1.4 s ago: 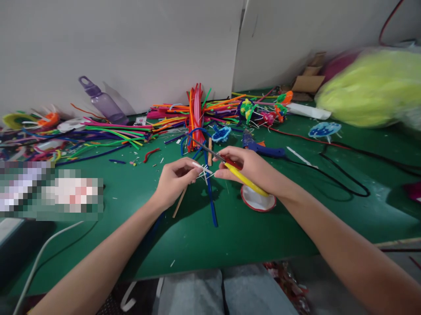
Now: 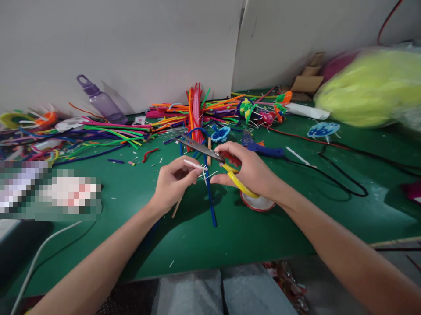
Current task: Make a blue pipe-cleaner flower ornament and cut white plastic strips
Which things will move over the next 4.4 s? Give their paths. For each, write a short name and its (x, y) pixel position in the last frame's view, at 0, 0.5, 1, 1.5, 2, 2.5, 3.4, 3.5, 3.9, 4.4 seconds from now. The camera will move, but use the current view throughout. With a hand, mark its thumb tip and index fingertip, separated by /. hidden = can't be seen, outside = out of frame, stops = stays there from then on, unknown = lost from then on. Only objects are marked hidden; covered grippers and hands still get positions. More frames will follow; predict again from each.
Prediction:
short white plastic strip: (193, 164) (179, 155) (180, 156) (180, 155) (180, 157) (181, 155) (183, 157) stops
left hand: (203, 170)/(202, 174) (189, 159)/(188, 161) (189, 160)/(190, 160) (189, 160)/(188, 164) (190, 160)/(188, 165) (188, 159)/(188, 162) (191, 161)/(190, 166) stops
right hand: (209, 179)/(214, 158) (213, 189)/(216, 165) (212, 189)/(216, 167) (213, 186)/(219, 166) (217, 187)/(221, 165) (217, 183)/(223, 164) stops

